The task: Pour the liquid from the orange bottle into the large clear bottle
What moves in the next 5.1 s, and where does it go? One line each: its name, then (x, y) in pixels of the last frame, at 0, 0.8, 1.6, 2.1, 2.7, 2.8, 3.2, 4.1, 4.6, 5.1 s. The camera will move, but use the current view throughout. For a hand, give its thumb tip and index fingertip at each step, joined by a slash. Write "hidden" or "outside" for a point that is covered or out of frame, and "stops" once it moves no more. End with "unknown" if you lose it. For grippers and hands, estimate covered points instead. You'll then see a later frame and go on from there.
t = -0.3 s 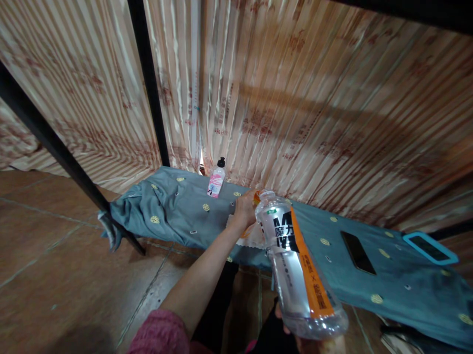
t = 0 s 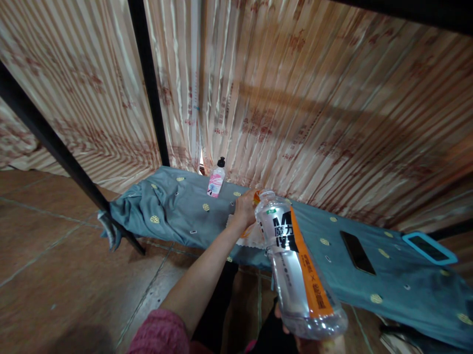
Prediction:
right hand: (311, 319)/(300, 293) (311, 318)/(300, 295) (310, 317)/(300, 292) (305, 313)/(297, 293) (310, 305)/(303, 290) (311, 304)/(306, 288) (313, 310)/(304, 292) (314, 307)/(311, 290) (315, 308)/(305, 291) (311, 317)/(303, 295)

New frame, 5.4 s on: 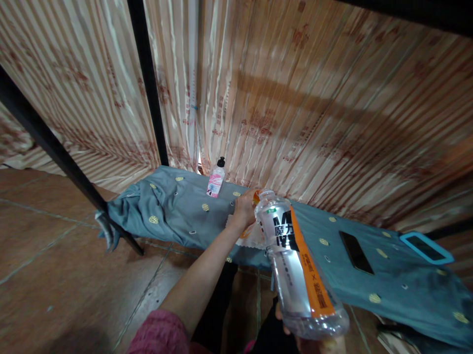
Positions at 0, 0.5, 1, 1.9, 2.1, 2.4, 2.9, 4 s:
right hand: (314, 312)/(302, 293) (310, 302)/(306, 285) (310, 302)/(306, 286) (312, 307)/(306, 290) (313, 315)/(303, 295) (312, 318)/(300, 298) (314, 321)/(306, 294) (319, 318)/(306, 296)

